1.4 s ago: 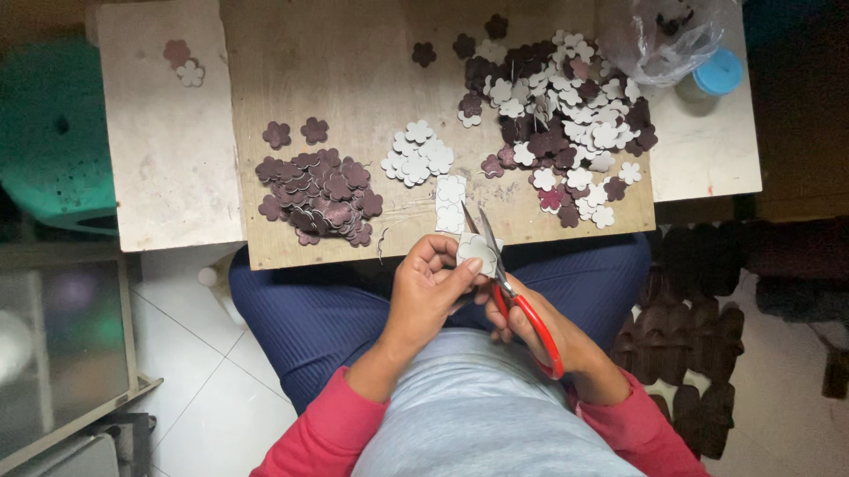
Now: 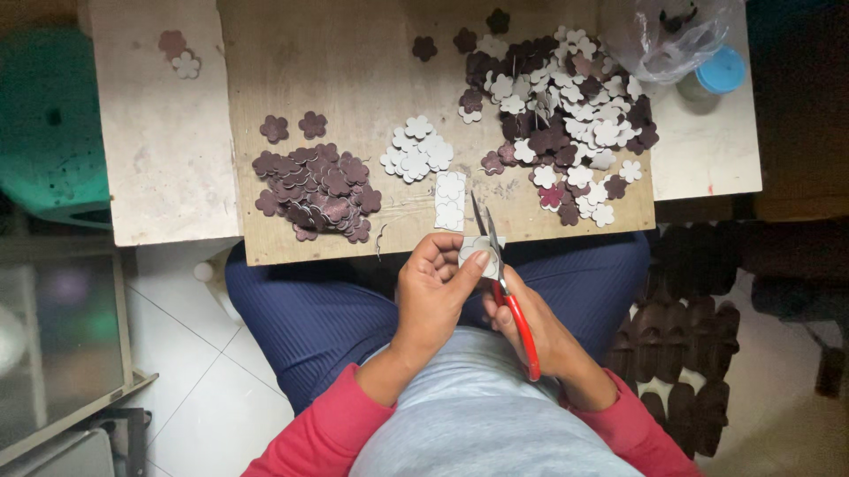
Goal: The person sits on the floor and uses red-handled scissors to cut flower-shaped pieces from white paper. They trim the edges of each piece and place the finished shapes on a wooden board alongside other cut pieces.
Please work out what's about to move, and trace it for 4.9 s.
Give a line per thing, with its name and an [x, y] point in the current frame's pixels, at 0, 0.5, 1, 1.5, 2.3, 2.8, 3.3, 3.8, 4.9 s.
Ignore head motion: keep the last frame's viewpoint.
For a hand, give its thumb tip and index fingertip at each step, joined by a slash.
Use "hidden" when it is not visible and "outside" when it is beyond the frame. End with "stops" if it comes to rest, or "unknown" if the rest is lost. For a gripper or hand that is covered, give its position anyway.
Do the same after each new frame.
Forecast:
white paper flower piece: [479, 257] [476, 258] [467, 258] [454, 258] [460, 250] [458, 248] [456, 244] [457, 235] [462, 239]
left hand: [482, 256]/[470, 242] [475, 259]/[467, 242] [467, 259]/[458, 239] [457, 256]/[451, 236] [469, 251]/[460, 230] [464, 251]/[451, 226] [457, 246]/[441, 218] [458, 245]/[439, 219] [457, 246]/[449, 219]
right hand: [495, 311]/[481, 257] [503, 310]/[480, 263] [503, 316]/[493, 306] [501, 319]/[504, 320] [500, 313]/[482, 295] [503, 318]/[492, 310] [500, 320]/[505, 318] [501, 317]/[505, 314] [496, 313]/[492, 308]

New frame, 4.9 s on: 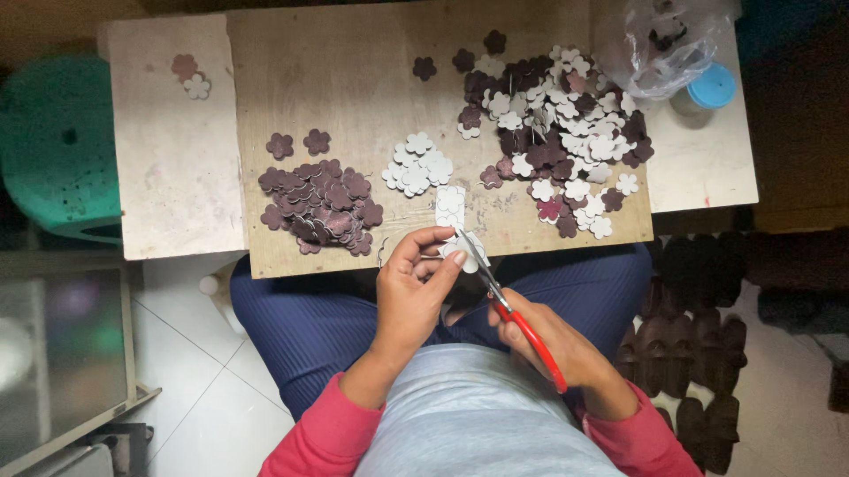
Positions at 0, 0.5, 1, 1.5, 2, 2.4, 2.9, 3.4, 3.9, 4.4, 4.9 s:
white paper flower piece: [463, 252] [477, 260] [482, 264] [482, 265] [480, 264] [474, 263] [464, 263] [459, 258] [462, 263] [459, 261] [455, 256]
left hand: [459, 258]/[450, 233] [472, 268]/[461, 247] [484, 276]/[473, 266] [485, 276]/[476, 257] [481, 274]/[474, 254] [474, 271]/[467, 255] [463, 267]/[459, 249] [464, 256]/[461, 240] [469, 264]/[467, 249] [462, 261]/[455, 237] [457, 256]/[446, 231]
right hand: [498, 325]/[494, 321] [514, 319]/[475, 305] [496, 321]/[483, 286] [505, 325]/[481, 278] [504, 325]/[488, 285] [503, 324]/[500, 316] [503, 328]/[504, 322] [498, 324]/[495, 319] [499, 322]/[492, 311] [497, 326]/[499, 320] [496, 331]/[502, 326]

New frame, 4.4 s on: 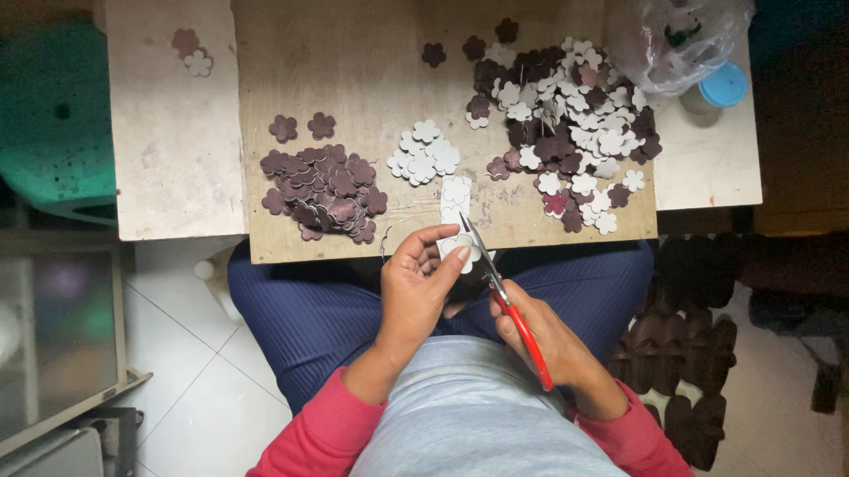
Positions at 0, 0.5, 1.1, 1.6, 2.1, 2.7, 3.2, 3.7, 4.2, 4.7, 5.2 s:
white paper flower piece: [459, 253] [455, 248] [461, 239] [470, 244] [467, 245] [478, 254] [486, 254] [488, 254] [483, 257] [482, 263] [475, 264]
left hand: [463, 253]/[456, 230] [457, 249]/[447, 223] [460, 251]/[449, 219] [468, 256]/[461, 225] [462, 251]/[457, 224] [470, 259]/[465, 246] [486, 265]/[475, 266] [490, 270]/[480, 274] [482, 261]/[472, 247] [485, 266]/[479, 246] [476, 263]/[471, 240]
right hand: [496, 319]/[497, 314] [494, 324]/[500, 320] [495, 322]/[500, 318] [503, 319]/[489, 310] [499, 322]/[502, 320] [511, 319]/[480, 299] [514, 320]/[481, 262] [504, 317]/[486, 283] [500, 318]/[489, 294] [504, 318]/[481, 273] [507, 321]/[492, 309]

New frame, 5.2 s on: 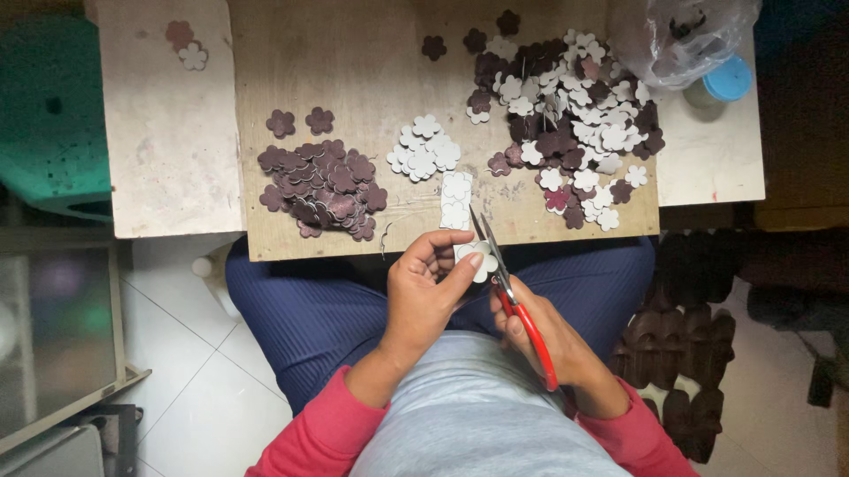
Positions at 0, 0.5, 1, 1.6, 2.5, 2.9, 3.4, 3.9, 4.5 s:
white paper flower piece: [475, 260] [464, 255] [465, 250] [467, 250] [458, 246] [456, 243] [465, 248] [483, 253] [485, 251]
left hand: [476, 259]/[471, 236] [462, 251]/[454, 224] [476, 254]/[461, 222] [477, 257]/[463, 226] [459, 251]/[442, 217] [451, 245]/[431, 213] [462, 251]/[453, 226] [484, 264]/[477, 252] [490, 262]/[481, 266]
right hand: [507, 317]/[492, 305] [506, 322]/[504, 320] [502, 317]/[490, 301] [503, 317]/[489, 294] [501, 325]/[505, 318] [495, 328]/[511, 324] [499, 325]/[486, 309] [507, 317]/[478, 286] [497, 317]/[485, 280]

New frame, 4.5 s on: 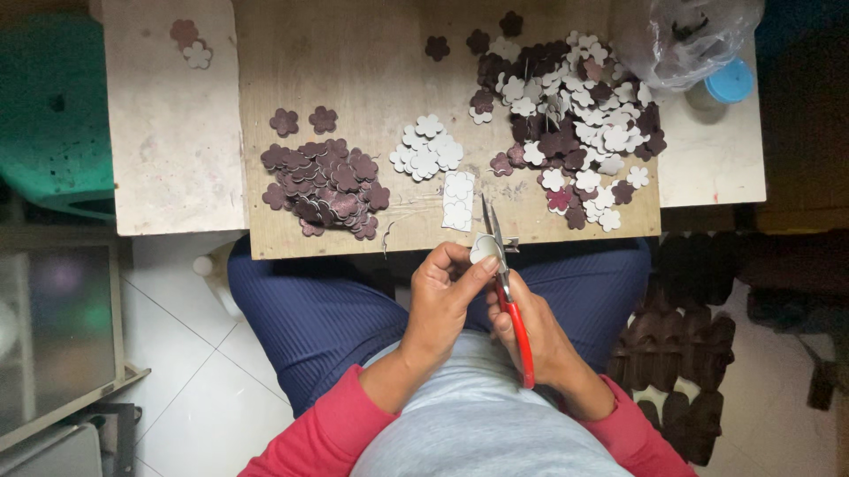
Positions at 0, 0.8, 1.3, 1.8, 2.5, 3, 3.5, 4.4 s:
white paper flower piece: [487, 252] [484, 259] [476, 261] [462, 256] [462, 252] [460, 254] [455, 248] [450, 244]
left hand: [491, 263]/[483, 267] [486, 262]/[481, 240] [476, 260]/[469, 238] [466, 254]/[458, 233] [476, 257]/[462, 228] [473, 260]/[457, 227] [467, 258]/[450, 224] [447, 244]/[427, 212]
right hand: [499, 318]/[486, 281] [505, 316]/[487, 267] [501, 320]/[495, 306] [502, 322]/[501, 316] [498, 318]/[490, 304] [496, 320]/[489, 307] [498, 323]/[499, 316] [491, 327]/[507, 325]

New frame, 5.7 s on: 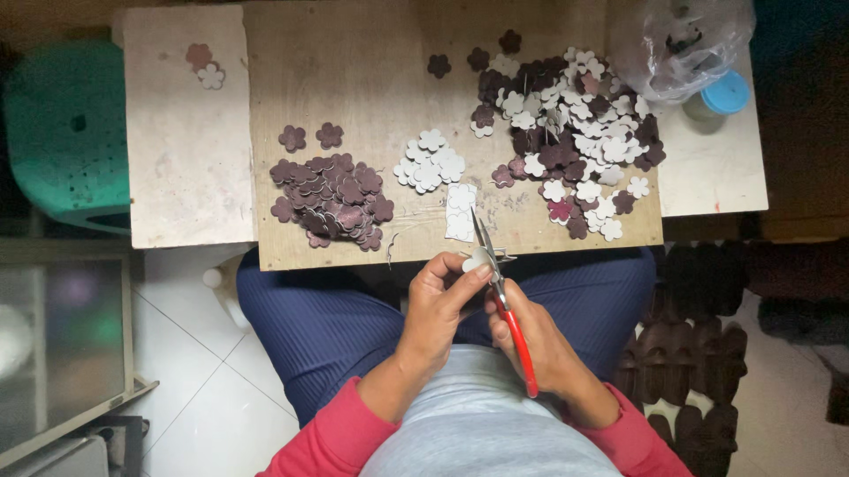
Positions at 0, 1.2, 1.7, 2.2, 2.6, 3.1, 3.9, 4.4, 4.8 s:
red-handled scissors: [503, 299] [508, 305] [508, 310] [512, 307] [526, 273] [511, 282] [490, 280] [486, 295] [491, 286]
white paper flower piece: [479, 265] [476, 275] [467, 277] [460, 269] [449, 225] hidden hidden hidden hidden
white paper strip with flower outlines: [460, 212] [460, 212] [460, 212] [460, 212] [460, 212] [463, 210] [454, 227] [443, 201] [468, 226]
left hand: [483, 272]/[477, 274] [478, 273]/[474, 255] [470, 275]/[467, 257] [458, 272]/[458, 252] [445, 237]/[437, 212] [477, 225]/[452, 202] [446, 242]/[438, 220] [432, 206]/[426, 194] [457, 236]/[452, 218]
right hand: [491, 322]/[486, 300] [501, 325]/[490, 308] [501, 331]/[505, 328] [501, 328]/[519, 329] [521, 286]/[511, 297] [501, 309]/[517, 295] [481, 294]/[482, 298] [481, 316]/[476, 307] [485, 304]/[476, 289]

